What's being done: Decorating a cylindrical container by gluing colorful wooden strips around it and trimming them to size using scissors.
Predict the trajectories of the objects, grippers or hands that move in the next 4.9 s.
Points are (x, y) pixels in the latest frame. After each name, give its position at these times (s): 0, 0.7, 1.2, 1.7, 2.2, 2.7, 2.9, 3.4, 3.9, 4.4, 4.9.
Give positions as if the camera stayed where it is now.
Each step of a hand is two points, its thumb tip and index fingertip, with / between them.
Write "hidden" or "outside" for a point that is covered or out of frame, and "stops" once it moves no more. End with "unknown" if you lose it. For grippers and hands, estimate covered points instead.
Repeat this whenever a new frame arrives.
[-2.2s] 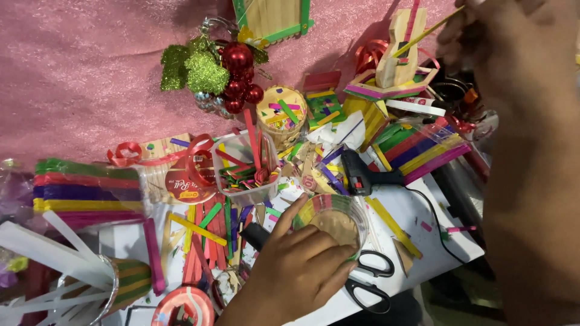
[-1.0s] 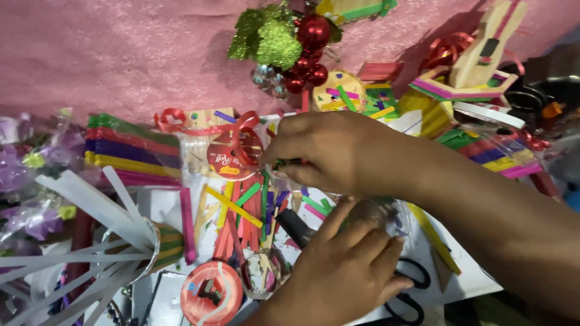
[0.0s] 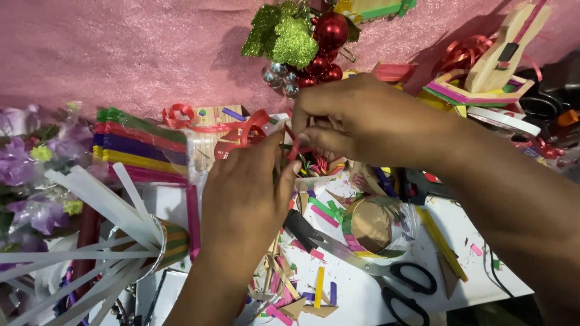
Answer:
black-handled scissors: (373, 270) (373, 270) (373, 270) (373, 270) (373, 270) (373, 270) (373, 270) (373, 270) (387, 285) (425, 324) (474, 311)
red wooden strip: (295, 148) (253, 137) (256, 120) (260, 124) (245, 125) (253, 125) (249, 147) (340, 243) (335, 218) (303, 217) (356, 260)
thin red wooden strip: hidden hidden (310, 146) (270, 131) (256, 132) (262, 132) (255, 150) hidden hidden hidden hidden
light red wooden strip: hidden hidden hidden hidden (326, 137) (327, 141) (342, 131) (385, 225) (371, 218) (337, 219) (410, 267)
left hand: (294, 165)/(282, 132) (260, 146)/(261, 140) (261, 143)/(269, 135) (263, 150)/(277, 157) (247, 151)/(266, 145) (260, 154)/(274, 150) (277, 162)/(277, 151) (377, 249)/(373, 270) (359, 240)/(374, 237) (328, 241)/(349, 214) (397, 282)/(403, 259)
right hand: (306, 140)/(304, 138) (299, 132)/(296, 129) (324, 107)/(327, 90) (341, 116)/(336, 117) (333, 127)/(343, 129) (346, 126)/(340, 123) (379, 93)/(384, 83) (498, 265)/(473, 256) (399, 310)/(396, 275) outside/(422, 316) outside/(442, 307)

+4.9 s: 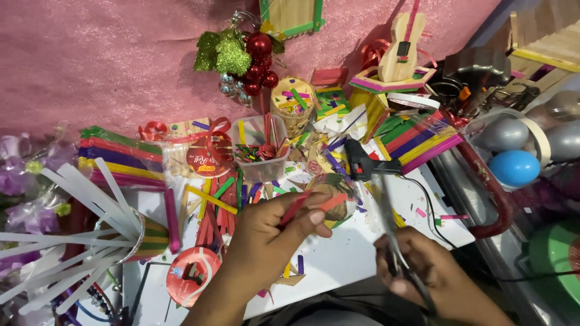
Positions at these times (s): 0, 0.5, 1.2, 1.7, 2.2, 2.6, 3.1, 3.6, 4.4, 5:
black-handled scissors: (391, 237) (373, 236) (369, 234) (379, 233) (374, 232) (373, 233) (374, 233) (374, 234) (380, 233) (378, 241)
red wooden strip: (294, 209) (316, 217) (315, 210) (330, 205) (335, 204) (338, 205) (343, 212) (343, 212) (347, 210) (343, 214)
thin red wooden strip: hidden hidden hidden hidden (333, 198) (325, 200) (329, 209) (328, 206) (345, 221) (342, 223)
light red wooden strip: (330, 204) (344, 211) (341, 210) (346, 218) (344, 216) (346, 215) (350, 223) (349, 222) (349, 225) (345, 228)
left hand: (319, 214)/(327, 201) (332, 220)/(344, 211) (333, 214)/(330, 245) (334, 215)/(329, 249) (331, 214)/(340, 220) (332, 213)/(335, 207) (338, 217)/(344, 212) (338, 216)/(341, 216) (341, 215)/(324, 240) (336, 217)/(317, 242)
right hand: (390, 283)/(379, 248) (384, 284)/(361, 246) (369, 271)/(358, 241) (388, 278)/(368, 238) (385, 281)/(365, 243) (388, 279)/(364, 245) (392, 280)/(364, 252) (385, 276)/(368, 250) (393, 275)/(374, 242) (378, 277)/(373, 249)

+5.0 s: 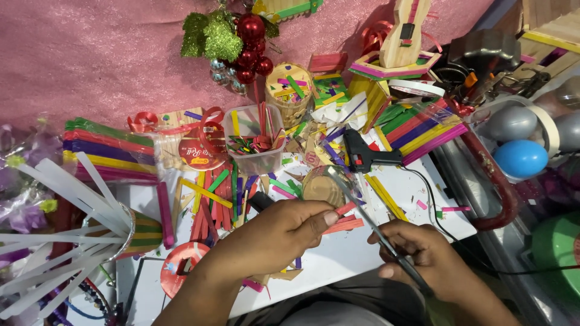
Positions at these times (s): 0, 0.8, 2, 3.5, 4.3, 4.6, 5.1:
black-handled scissors: (379, 235) (310, 249) (289, 218) stops
black hot glue gun: (362, 152) (362, 152) (362, 148) (359, 138) (367, 135) (368, 130) (359, 126)
red wooden strip: (343, 210) hidden (283, 114) (315, 129) (318, 131) (311, 129) (343, 193)
light red wooden strip: (344, 226) (277, 107) hidden (253, 124) stops
left hand: (336, 214)/(315, 240) (242, 126)/(268, 109) (284, 132)/(271, 162) (309, 162)/(319, 162) (309, 164)/(318, 162) (305, 161)/(317, 165) (363, 262)/(332, 182)
right hand: (379, 272)/(373, 243) (346, 272)/(325, 245) (375, 169)/(370, 138) (371, 161)/(373, 165) (376, 159)/(388, 168) (377, 155)/(382, 166) (376, 160)/(367, 112)

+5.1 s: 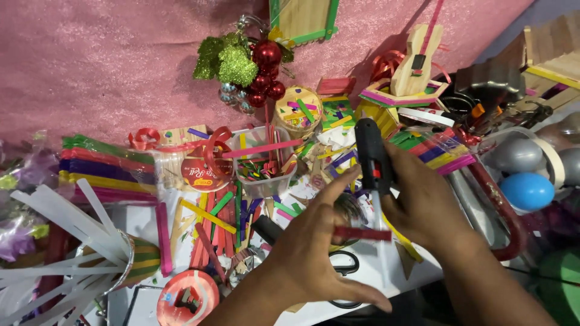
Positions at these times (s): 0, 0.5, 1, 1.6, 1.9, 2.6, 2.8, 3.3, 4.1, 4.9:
black hot glue gun: (372, 158) (384, 164) (386, 164) (413, 190) (389, 195) (390, 193) (391, 191) (397, 185) (406, 175) (421, 198)
red wooden strip: (361, 234) (387, 273) (390, 270) (335, 161) (332, 167) (335, 170) (336, 171) (337, 171) (339, 172) (335, 164)
left hand: (383, 312)/(349, 221) (391, 302)/(362, 247) (393, 307)/(362, 247) (324, 196)/(327, 214) (318, 202)/(318, 213) (321, 203)/(320, 216) (321, 203)/(318, 217) (321, 204)/(316, 219) (322, 206)/(315, 222) (331, 198)/(349, 220)
right hand: (386, 191)/(378, 142) (393, 201)/(395, 146) (391, 198)/(397, 147) (413, 215)/(382, 207) (390, 212)/(384, 218) (386, 210)/(382, 222) (389, 209)/(382, 220) (395, 203)/(385, 211) (397, 191)/(399, 210) (411, 216)/(392, 195)

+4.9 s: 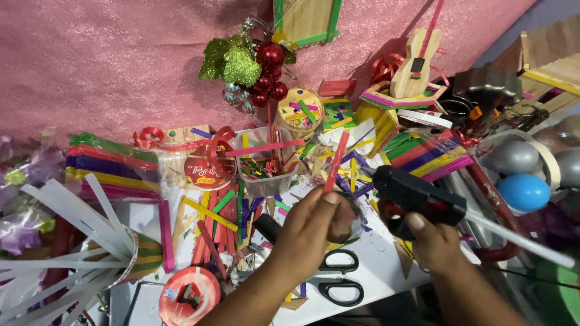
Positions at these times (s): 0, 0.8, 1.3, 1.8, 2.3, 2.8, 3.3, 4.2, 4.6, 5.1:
black hot glue gun: (420, 197) (412, 199) (411, 201) (421, 205) (411, 193) (415, 188) (415, 176) (420, 174) stops
red wooden strip: (336, 163) (346, 188) (337, 192) (349, 193) (335, 192) (351, 170) (350, 178) stops
left hand: (333, 196)/(349, 218) (397, 238)/(374, 208) (390, 233)/(364, 228) (398, 238)/(379, 224) (392, 230)/(370, 211) (343, 206)/(344, 232) (340, 212)/(342, 228) stops
right hand: (410, 215)/(392, 195) (412, 229)/(388, 203) (428, 236)/(445, 225) (430, 245)/(434, 241) (419, 263)/(399, 237) (418, 206)/(401, 182) (420, 192)/(402, 189) (421, 188)/(412, 209) (422, 189)/(411, 206) (423, 191)/(413, 201)

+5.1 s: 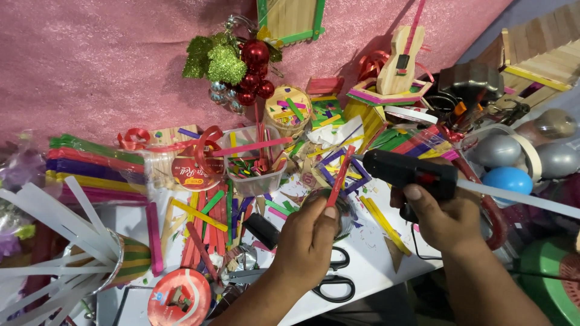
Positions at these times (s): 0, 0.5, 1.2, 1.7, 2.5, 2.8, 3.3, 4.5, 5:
black hot glue gun: (410, 172) (394, 188) (386, 196) (379, 204) (389, 197) (396, 193) (397, 196) (395, 204) (393, 200)
red wooden strip: (341, 177) (336, 174) (331, 170) (330, 171) (334, 173) (338, 176) stops
left hand: (330, 211)/(329, 228) (325, 209)/(325, 228) (323, 203)/(318, 228) (320, 203)/(334, 205) (324, 207)/(321, 230) (326, 211)/(327, 232) (327, 212)/(332, 229) (329, 213)/(330, 233) (328, 210)/(328, 233)
right hand: (410, 186)/(401, 196) (396, 206)/(397, 185) (387, 213)/(386, 199) (378, 224)/(374, 200) (387, 217)/(384, 196) (397, 212)/(390, 196) (398, 215)/(388, 203) (394, 221)/(388, 210) (392, 219)/(386, 205)

